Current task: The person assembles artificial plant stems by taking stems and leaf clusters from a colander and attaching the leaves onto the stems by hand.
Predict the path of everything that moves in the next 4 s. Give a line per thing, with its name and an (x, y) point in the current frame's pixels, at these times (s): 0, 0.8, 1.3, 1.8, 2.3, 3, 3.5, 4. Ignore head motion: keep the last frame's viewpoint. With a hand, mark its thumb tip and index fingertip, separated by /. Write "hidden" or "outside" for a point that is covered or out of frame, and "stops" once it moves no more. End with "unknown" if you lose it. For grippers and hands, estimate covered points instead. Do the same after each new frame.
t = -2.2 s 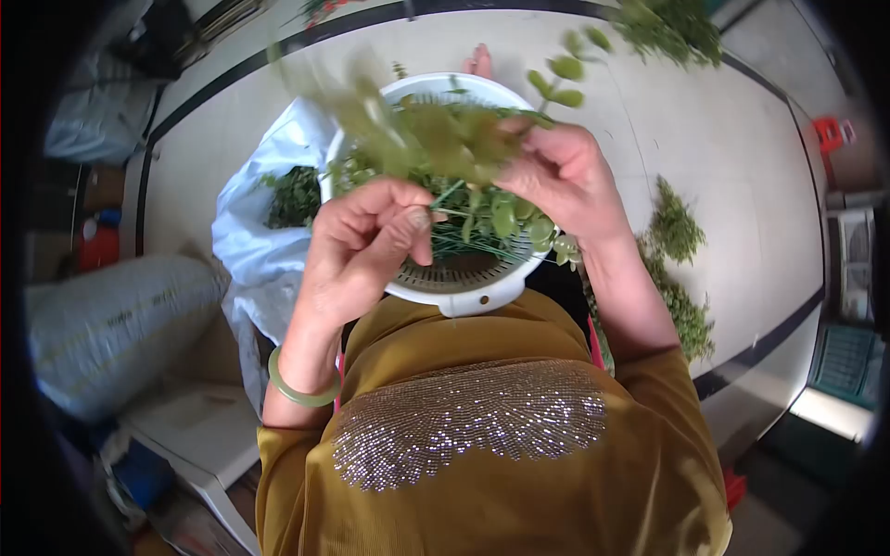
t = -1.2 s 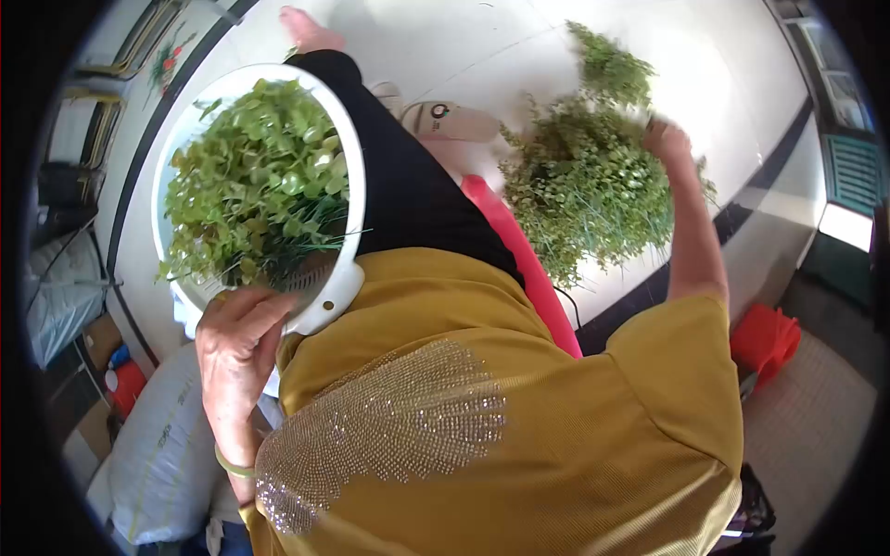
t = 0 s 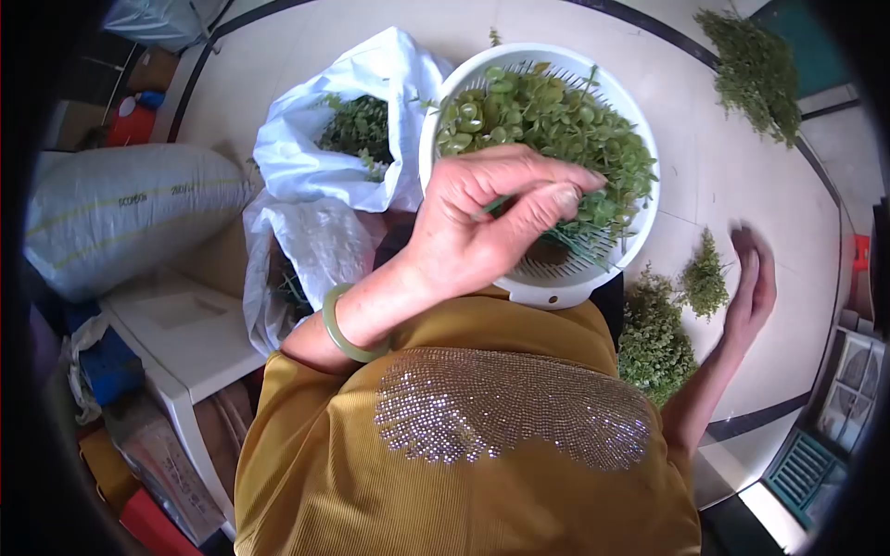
thin green plastic stem: hidden hidden hidden hidden hidden (504, 191) (495, 149) (521, 185)
round-leaf green sprig: hidden hidden hidden hidden hidden hidden (618, 187) (588, 213)
left hand: (569, 195)/(590, 179) (516, 224)/(535, 226) (495, 300)/(553, 287) (510, 259)/(548, 232) (467, 289)/(511, 272) (495, 201)/(497, 200) (543, 166)/(559, 143) (552, 216)/(559, 186)
right hand: (753, 250)/(749, 225) (614, 236)/(585, 188) (629, 294)/(601, 278) (644, 266)/(632, 249) (617, 291)/(607, 277) (601, 142)/(601, 115) (616, 213)/(607, 171) (585, 223)/(578, 184)

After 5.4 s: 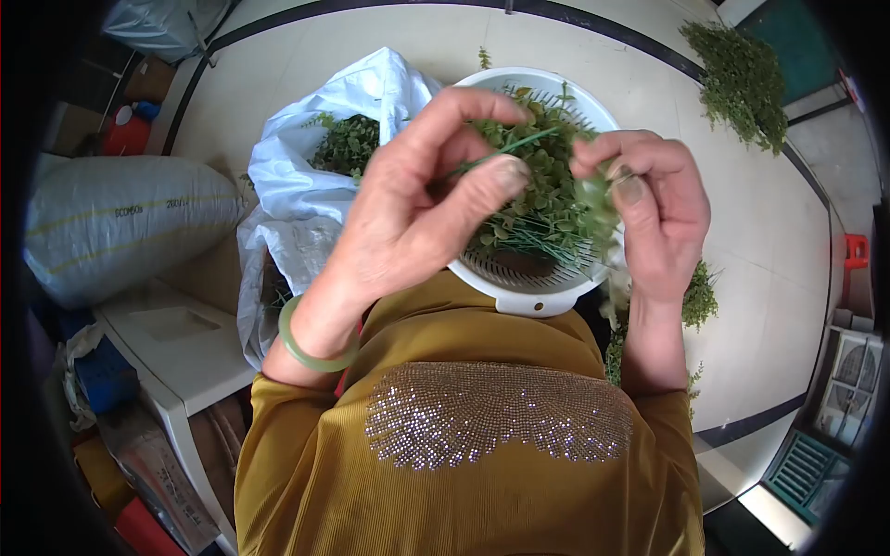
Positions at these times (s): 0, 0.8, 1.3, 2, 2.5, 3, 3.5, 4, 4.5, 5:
thin green plastic stem: (480, 160) (534, 219) (529, 219) (524, 217) (534, 239) (448, 191) (430, 186) (442, 182) (478, 214) (516, 199)
round-leaf green sprig: (601, 215) (633, 247) (623, 249) (616, 246) (580, 265) (452, 76) (410, 65) (430, 57) (485, 66) (554, 56)
left hand: (514, 176)/(513, 131) (547, 217)/(552, 209) (548, 217)/(548, 209) (542, 214)/(543, 210) (520, 230)/(527, 221) (457, 148)/(485, 138) (428, 129)/(463, 121) (459, 139)/(487, 137) (490, 129)/(549, 151) (577, 198)/(555, 175)
right hand: (623, 183)/(615, 164) (614, 230)/(610, 204) (601, 229)/(596, 205) (593, 222)/(588, 200) (557, 239)/(546, 219) (549, 177)/(568, 173) (532, 167)/(541, 129) (600, 185)/(589, 155) (613, 220)/(613, 207) (560, 235)/(576, 180)

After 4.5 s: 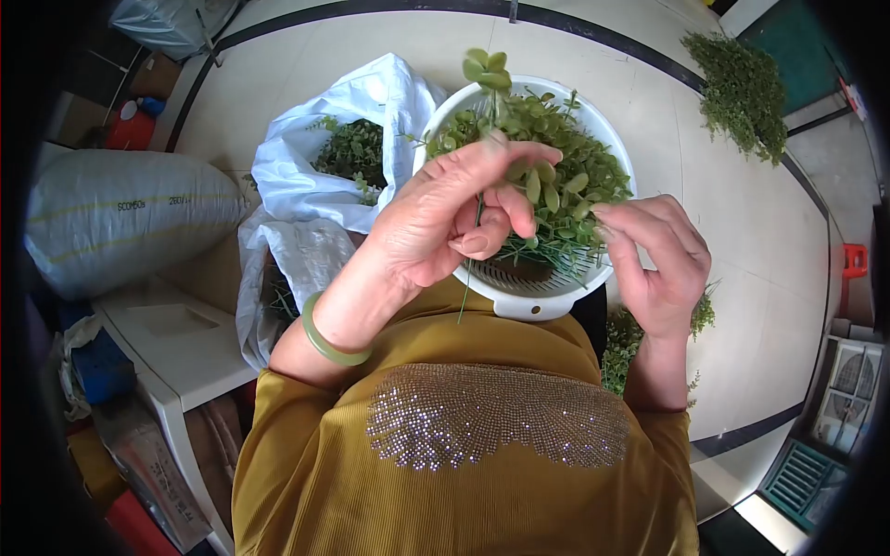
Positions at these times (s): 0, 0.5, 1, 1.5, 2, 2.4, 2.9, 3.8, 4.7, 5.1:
thin green plastic stem: (478, 215) (515, 202) (521, 190) (525, 215) (512, 211) (508, 215) (503, 210) (503, 208) (519, 218) (525, 217)
round-leaf green sprig: (488, 75) (553, 67) (578, 87) (624, 129) (635, 127) (638, 144) (630, 136) (622, 136) (645, 151) (648, 153)
round-leaf green sprig: hidden (587, 223) (591, 226) (592, 253) (615, 253) (609, 246) (607, 245) (604, 240) (584, 268) (586, 267)
left hand: (491, 134)/(547, 157) (573, 202)/(552, 179) (520, 179)/(532, 175) (527, 209)/(533, 196) (526, 211)/(525, 196) (531, 217)/(529, 203) (524, 213)/(523, 200) (523, 211)/(519, 201) (545, 220)/(549, 205) (546, 220)/(549, 210)
right hand: (608, 224)/(608, 210) (556, 237)/(572, 184) (601, 208)/(603, 191) (566, 241)/(574, 214) (579, 224)/(597, 204) (569, 226)/(581, 208) (567, 221)/(579, 204) (562, 217)/(577, 197) (585, 221)/(564, 214) (585, 221)/(563, 208)

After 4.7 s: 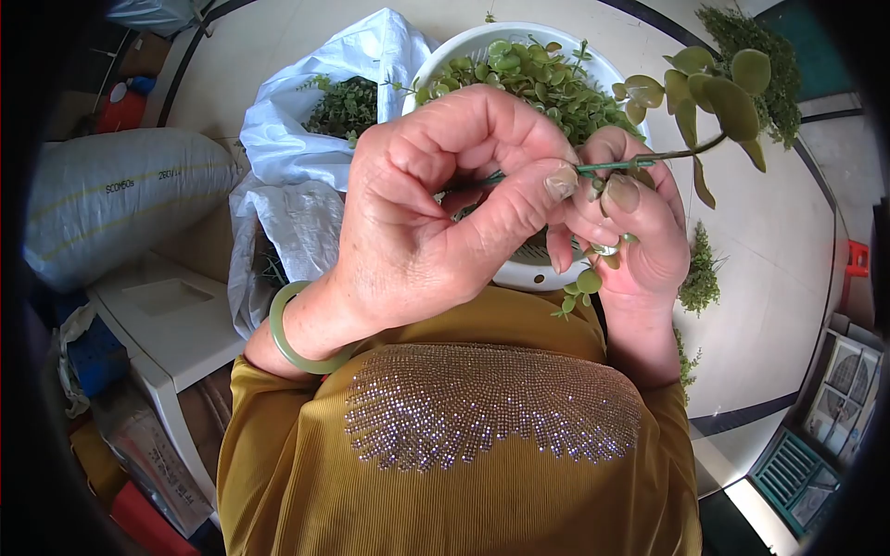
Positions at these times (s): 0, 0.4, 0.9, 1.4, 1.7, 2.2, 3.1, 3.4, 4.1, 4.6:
thin green plastic stem: (528, 174) (537, 172) (527, 175) (528, 175) (547, 172) (546, 177) (499, 132) (501, 138) (545, 161) (532, 169)
round-leaf green sprig: (702, 97) (703, 102) (694, 118) (663, 101) (659, 88) (648, 71) (594, 6) (598, 12) (663, 54) (679, 67)
round-leaf green sprig: (609, 243) (612, 242) (608, 240) (616, 214) (609, 208) (609, 216) (599, 179) (638, 185) (640, 218) (642, 227)
left hand: (565, 177)/(570, 158) (566, 178)/(570, 164) (558, 184)/(551, 175) (544, 183)/(532, 172) (559, 161)/(554, 164) (550, 160)/(559, 166) (560, 138)/(556, 142) (521, 87)/(551, 95) (552, 149)/(556, 137) (547, 167)/(547, 148)
right hand: (613, 182)/(586, 172) (613, 182)/(585, 165) (596, 184)/(580, 150) (585, 173)/(586, 152) (588, 167)/(587, 134) (578, 184)/(583, 157) (570, 166)/(591, 134) (603, 153)/(612, 131) (594, 188)/(605, 164) (599, 183)/(614, 159)

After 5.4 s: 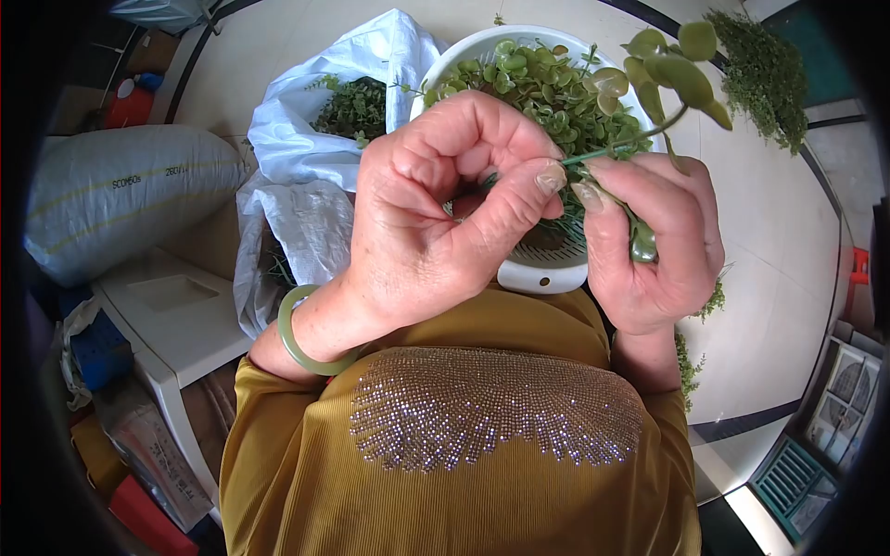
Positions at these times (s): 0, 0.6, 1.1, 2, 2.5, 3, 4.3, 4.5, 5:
thin green plastic stem: (528, 170) (531, 171) (527, 170) (523, 170) (516, 171) (497, 170) (496, 126) (517, 158) (517, 171)
round-leaf green sprig: (667, 78) (688, 73) (688, 68) (675, 76) (667, 82) (657, 84) (561, 1) (627, 30) (670, 69)
round-leaf green sprig: (637, 234) (613, 241) (615, 220) (624, 212) (629, 221) (611, 216) (633, 201) (637, 220) (634, 224)
left hand: (547, 172)/(547, 159) (556, 167)/(554, 149) (549, 168)/(549, 148) (549, 168)/(541, 151) (534, 175)/(530, 161) (539, 185)/(531, 166) (485, 113)/(525, 121) (510, 147)/(531, 135) (538, 169)/(531, 151)
right hand: (593, 184)/(600, 162) (610, 200)/(601, 152) (594, 192)/(604, 161) (584, 185)/(591, 160) (582, 181)/(587, 156) (572, 198)/(573, 165) (598, 174)/(606, 146) (604, 189)/(616, 161) (595, 188)/(606, 159)

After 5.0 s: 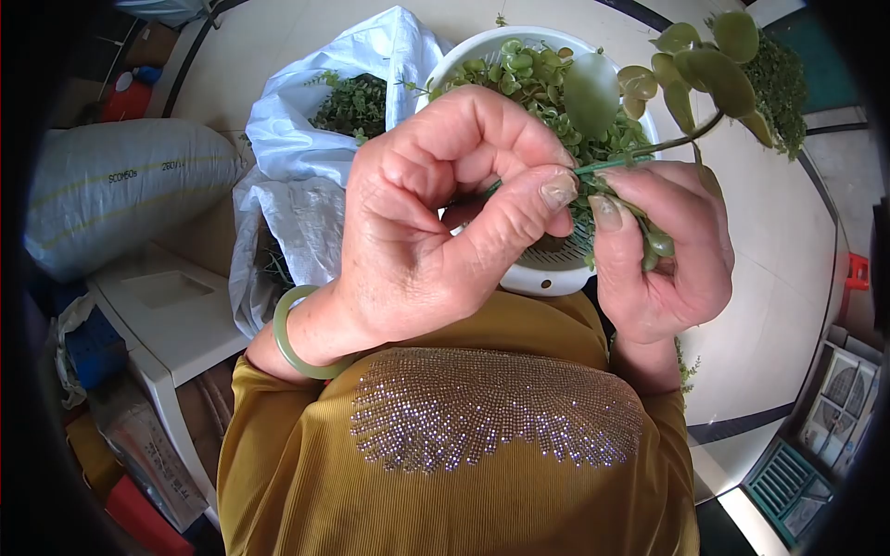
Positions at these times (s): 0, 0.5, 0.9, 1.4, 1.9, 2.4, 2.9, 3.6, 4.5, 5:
white plastic colander: (537, 156) (537, 156) (537, 156) (537, 156) (537, 156) (537, 156) (537, 156) (537, 156) (536, 156) (512, 183)
thin green plastic stem: (535, 178) (528, 177) (516, 161) (521, 167) (517, 165) (528, 140) (529, 174) (529, 189) (354, 147) (424, 128)
round-leaf green sprig: (693, 83) (682, 98) (666, 59) (668, 76) (654, 87) (638, 49) (626, 55) (619, 90) (314, 32) outside
round-leaf green sprig: (647, 234) (635, 230) (632, 218) (629, 221) (600, 223) (610, 193) (609, 203) (612, 221) (391, 71) outside
left hand: (558, 176)/(550, 157) (547, 184)/(542, 170) (540, 165)/(532, 153) (545, 175)/(534, 161) (541, 168)/(527, 164) (548, 130)/(555, 136) (531, 155)/(533, 179) (541, 179)/(538, 199) (334, 121)/(363, 112) (404, 107)/(471, 89)
right hand: (609, 196)/(622, 168) (597, 187)/(606, 161) (598, 181)/(605, 152) (589, 181)/(594, 152) (584, 167)/(581, 142) (573, 148)/(574, 129) (578, 187)/(579, 139) (567, 191)/(562, 178) (652, 199)/(655, 169) (642, 210)/(685, 141)

